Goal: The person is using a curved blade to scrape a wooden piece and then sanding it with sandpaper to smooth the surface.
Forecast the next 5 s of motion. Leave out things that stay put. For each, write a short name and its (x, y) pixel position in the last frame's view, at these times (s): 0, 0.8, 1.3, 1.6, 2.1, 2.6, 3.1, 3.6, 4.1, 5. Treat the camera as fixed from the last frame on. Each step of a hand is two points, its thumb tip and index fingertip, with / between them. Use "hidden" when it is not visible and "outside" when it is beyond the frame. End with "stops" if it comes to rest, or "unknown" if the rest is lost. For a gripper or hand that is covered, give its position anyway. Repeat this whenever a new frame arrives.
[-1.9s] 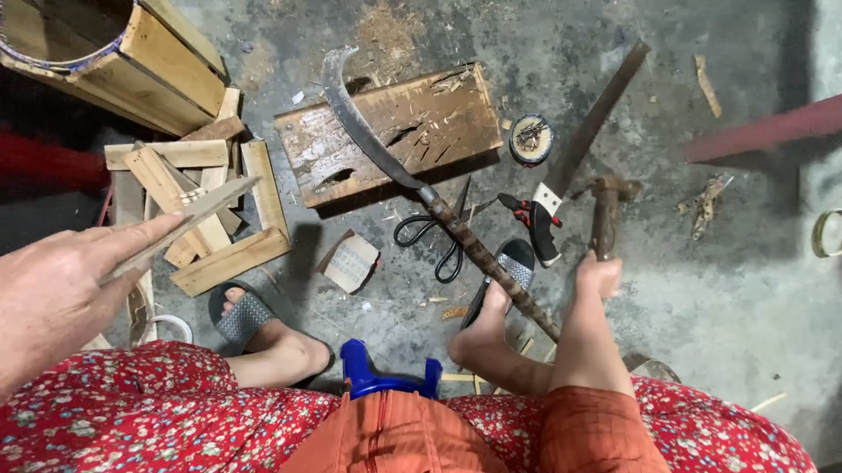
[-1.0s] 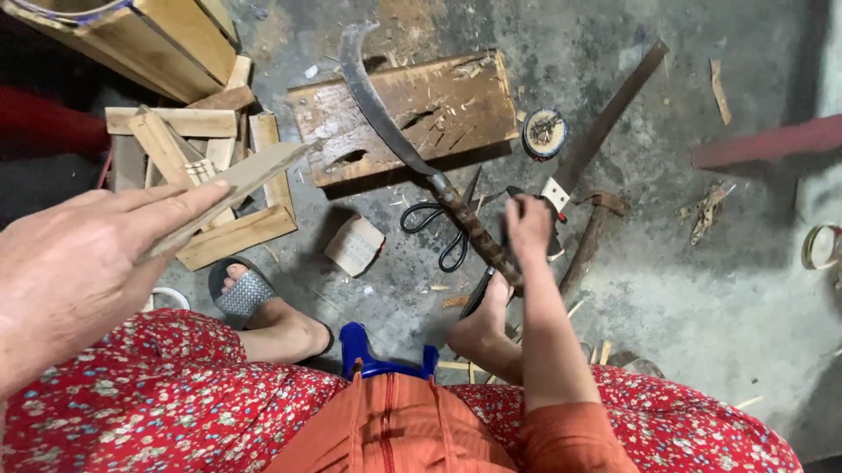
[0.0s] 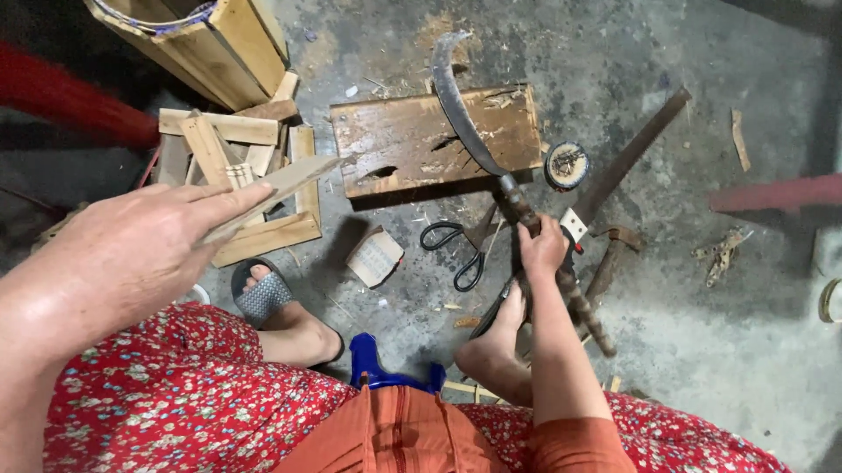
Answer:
curved billhook with long wooden handle: (513, 197) (533, 193) (523, 190) (523, 190) (523, 190) (523, 190) (523, 190) (523, 190) (523, 190) (535, 181)
flat wooden slat with angled end: (272, 193) (270, 187) (276, 183) (266, 178) (289, 213) (267, 232) (273, 231) (312, 260) (311, 270) (342, 172)
left hand: (201, 244)/(264, 191) (196, 238)/(262, 179) (202, 245)/(264, 183) (192, 241)/(274, 175) (229, 300)/(275, 239) (211, 282)/(281, 248) (214, 300)/(276, 253) (219, 314)/(326, 290) (278, 350)/(326, 274) (317, 201)/(321, 184)
right hand: (520, 224)/(535, 216) (545, 215)/(558, 205) (574, 260)/(589, 261) (531, 266)/(542, 286) (464, 324)/(508, 311) (464, 333)/(509, 319) (481, 315)/(484, 297) (464, 320)/(481, 328) (394, 231)/(408, 229) (520, 202)/(548, 182)

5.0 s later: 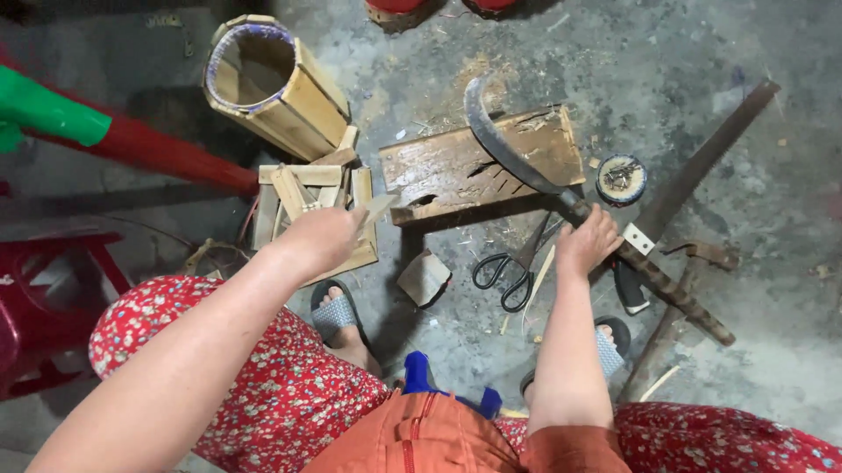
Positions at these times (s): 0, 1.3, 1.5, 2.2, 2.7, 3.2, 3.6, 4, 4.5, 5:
curved billhook with long wooden handle: (574, 205) (478, 198) (470, 201) (480, 206) (476, 200) (477, 203) (474, 203) stops
flat wooden slat with angled end: (372, 209) (383, 171) (386, 166) (387, 170) (385, 173) (384, 175) (385, 173) (389, 164) stops
left hand: (351, 234)/(357, 221) (377, 182)/(371, 193) (375, 182)/(371, 193) (376, 182)/(371, 195) (376, 186)/(370, 197) (372, 192)/(368, 201) (373, 186)/(370, 198) (377, 184)/(372, 194) stops
right hand: (568, 227)/(595, 205) (464, 209)/(476, 195) (458, 212)/(469, 196) (463, 216)/(473, 200) (459, 211)/(475, 192) (459, 214)/(475, 198) (457, 214)/(472, 198) stops

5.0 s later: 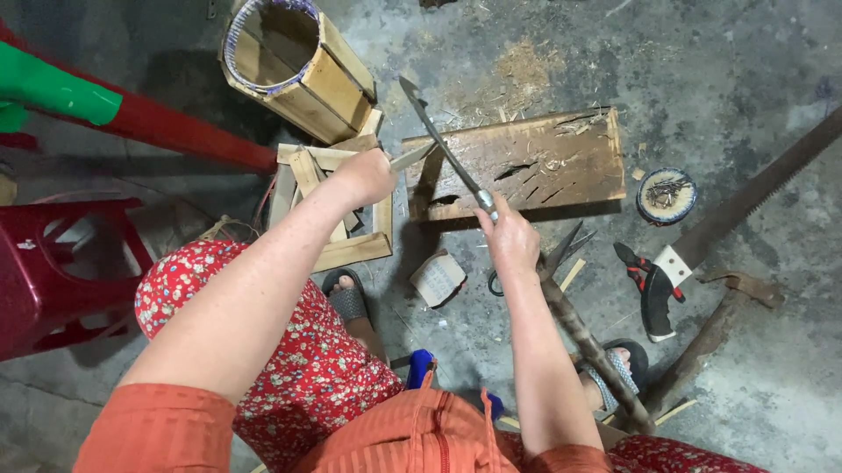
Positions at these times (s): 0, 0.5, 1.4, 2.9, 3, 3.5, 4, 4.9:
curved billhook with long wooden handle: (489, 210) (480, 210) (482, 212) (477, 214) (472, 212) (479, 214) stops
flat wooden slat with angled end: (404, 159) (408, 164) (406, 169) (403, 177) stops
left hand: (397, 180)/(387, 187) (402, 171)/(385, 197) (398, 182)/(389, 207) (399, 192)/(386, 204) (397, 192)/(385, 205) (399, 194)/(386, 206) (400, 195)/(386, 208) (395, 195)/(385, 200)
right hand: (472, 213)/(490, 196) (461, 214)/(477, 195) (462, 216)/(481, 202) (459, 217)/(479, 204) (452, 216)/(472, 202) (459, 217)/(478, 200) stops

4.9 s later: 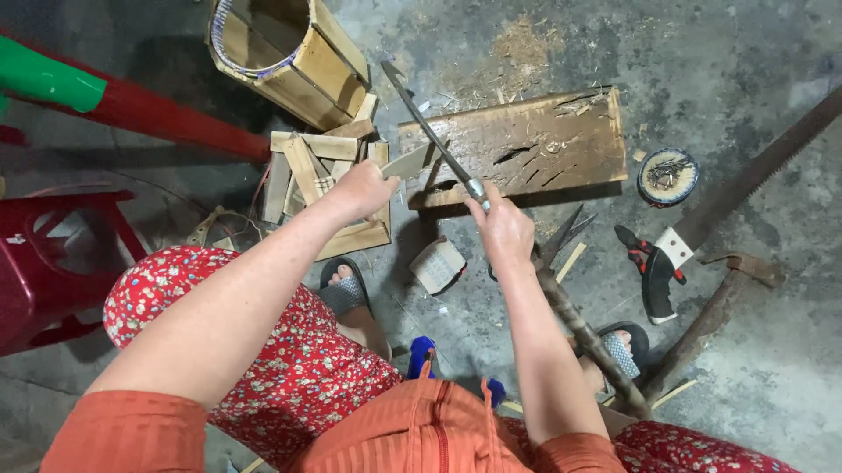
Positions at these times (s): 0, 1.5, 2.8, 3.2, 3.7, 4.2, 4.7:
left hand: (396, 181)/(385, 187) (392, 180)/(383, 189) (403, 198)/(396, 207) (404, 196)/(400, 205) stops

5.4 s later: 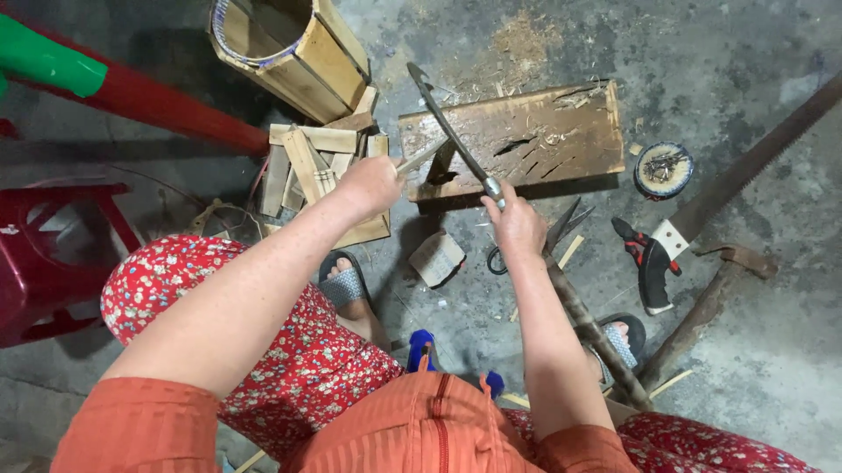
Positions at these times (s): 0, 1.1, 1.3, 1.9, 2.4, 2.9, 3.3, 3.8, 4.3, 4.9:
flat wooden slat with angled end: (413, 160) (412, 158) (413, 160) (416, 158) (415, 159) (416, 155) (411, 148) (406, 146) stops
left hand: (407, 183)/(404, 189) (401, 175)/(407, 171) (402, 181)/(411, 173) (399, 179)/(405, 172) (399, 177)/(410, 166) (401, 174)/(410, 166) (402, 164)/(397, 179) (403, 167)/(400, 199) stops
right hand: (481, 200)/(499, 185) (472, 201)/(490, 183) (473, 200)/(490, 183) (486, 201)/(502, 190) (483, 201)/(498, 186) (481, 199)/(498, 186) (475, 198)/(491, 183) (476, 198)/(493, 184) (479, 199)/(498, 184) (462, 197)/(478, 179)

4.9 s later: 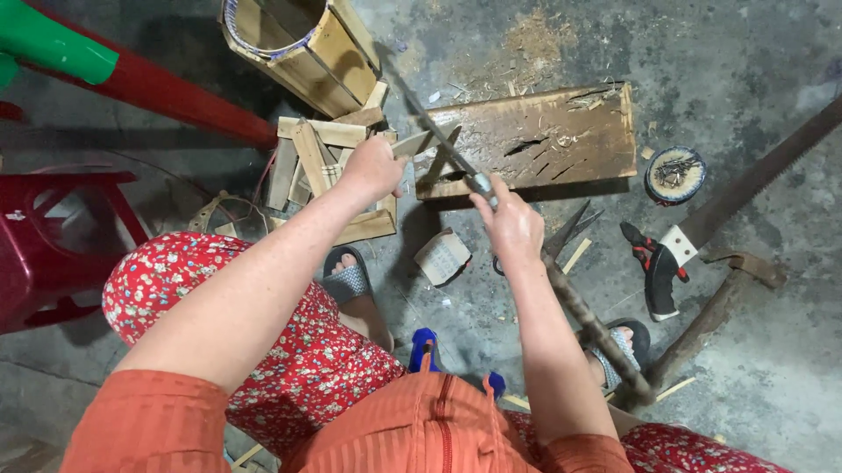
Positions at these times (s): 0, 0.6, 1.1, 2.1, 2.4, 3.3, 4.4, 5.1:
curved billhook with long wooden handle: (487, 193) (500, 194) (485, 194) (475, 195) (482, 196) (468, 196) stops
flat wooden slat with angled end: (409, 145) (414, 143) (411, 147) (423, 141) (416, 145) (427, 141) stops
right hand: (467, 198)/(484, 179) (479, 199)/(497, 183) (462, 198)/(482, 178) (454, 204)/(474, 180) (462, 201)/(482, 181) (451, 204)/(470, 180) stops

